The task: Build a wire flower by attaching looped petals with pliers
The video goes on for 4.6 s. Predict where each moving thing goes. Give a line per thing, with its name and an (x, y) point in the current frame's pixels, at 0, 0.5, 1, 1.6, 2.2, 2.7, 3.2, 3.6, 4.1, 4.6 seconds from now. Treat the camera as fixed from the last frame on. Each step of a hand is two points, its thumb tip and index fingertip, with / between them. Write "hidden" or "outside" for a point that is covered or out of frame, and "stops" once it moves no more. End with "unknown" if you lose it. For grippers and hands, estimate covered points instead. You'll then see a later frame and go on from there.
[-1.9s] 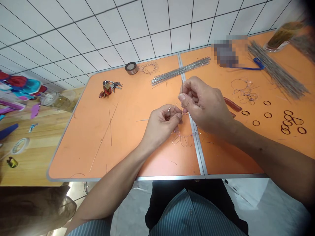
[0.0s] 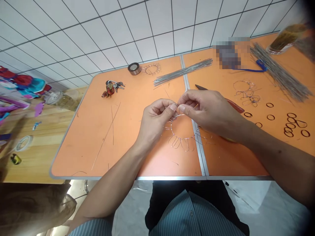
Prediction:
wire flower with looped petals: (183, 127) (182, 123) (176, 117) (169, 112) (164, 113) (166, 114) (165, 113) (167, 113) (166, 113) (164, 112)
yellow-handled pliers: (227, 139) (227, 139) (227, 139) (217, 129) (209, 116) (165, 89) (165, 93) (166, 92) (165, 93) (172, 87)
left hand: (180, 103)/(176, 109) (175, 100)/(170, 106) (166, 94)/(161, 101) (158, 91)/(157, 97) (156, 91)/(155, 98) (157, 91)/(157, 98) (159, 92)/(158, 99) (160, 91)/(158, 100) (157, 91)/(157, 98) (156, 90)/(155, 97)

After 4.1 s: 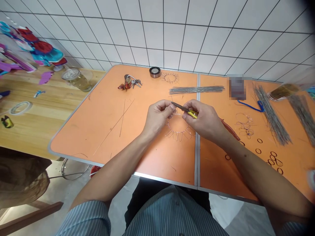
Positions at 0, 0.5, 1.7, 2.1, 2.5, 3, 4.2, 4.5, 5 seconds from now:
yellow-handled pliers: (189, 112) (198, 112) (194, 117) stops
right hand: (184, 116)/(185, 113) (191, 114)/(194, 114) (191, 119)/(195, 118) (191, 119)/(195, 119) (191, 119)/(196, 120) (190, 118)/(197, 121) stops

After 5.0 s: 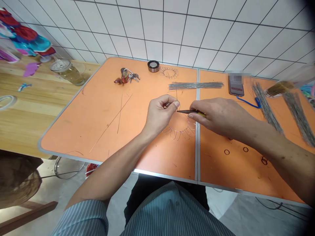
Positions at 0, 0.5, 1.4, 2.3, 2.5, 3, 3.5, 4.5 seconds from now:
yellow-handled pliers: (197, 112) (197, 112) (190, 112) (189, 104) (189, 105) (196, 115) (198, 112) (200, 111)
right hand: (192, 113)/(198, 118) (193, 112)/(197, 116) (191, 114)/(195, 116) (183, 109)/(182, 106) (185, 107)/(184, 106) (198, 116)/(197, 117) (200, 111)/(199, 114) (196, 113)/(196, 113)

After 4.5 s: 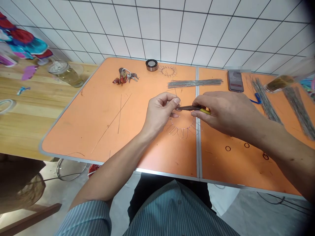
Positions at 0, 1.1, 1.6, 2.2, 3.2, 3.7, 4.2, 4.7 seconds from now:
wire flower with looped petals: (182, 120) (183, 122) (183, 121) (183, 122) (182, 121) (182, 122) (181, 119) (186, 136)
yellow-handled pliers: (200, 108) (201, 110) (201, 109) (202, 110) (201, 110) (200, 110) (219, 122) (217, 140)
left hand: (188, 97)/(178, 103) (190, 98)/(180, 104) (189, 98)/(179, 104) (189, 98)/(179, 104) (189, 97)/(179, 104) (189, 97)/(179, 104) (182, 97)/(176, 102) (198, 118)/(188, 120)
right hand: (196, 110)/(196, 110) (190, 112)/(197, 113) (192, 111)/(197, 113) (192, 111)/(198, 114) (190, 110)/(196, 115) (190, 111)/(197, 117) (213, 122)/(216, 125) (196, 111)/(196, 115)

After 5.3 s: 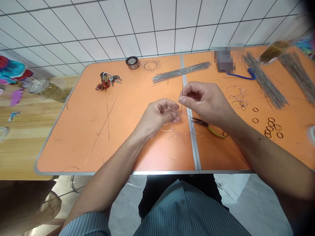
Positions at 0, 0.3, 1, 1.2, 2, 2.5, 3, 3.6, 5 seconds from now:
left hand: (180, 116)/(178, 109) (180, 115)/(176, 110) (180, 117)/(180, 111) (181, 118)/(181, 112) (183, 112)/(178, 114) (183, 114)/(180, 115) (183, 113)/(179, 114) (178, 107)/(176, 111) (180, 103)/(176, 109)
right hand: (180, 100)/(184, 102) (181, 102)/(183, 107) (179, 100)/(184, 103) (180, 101)/(184, 103) (187, 96)/(179, 98) (186, 100)/(182, 106) (186, 99)/(184, 107) (185, 101)/(183, 107) (175, 119)/(182, 115)

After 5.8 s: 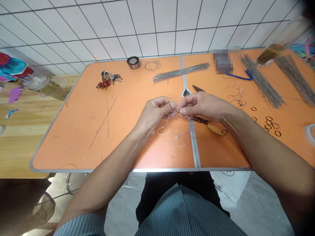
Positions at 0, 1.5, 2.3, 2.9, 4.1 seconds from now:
right hand: (177, 115)/(179, 113) (173, 107)/(178, 108) (174, 110)/(178, 110) (174, 112)/(179, 112) (172, 110)/(179, 109)

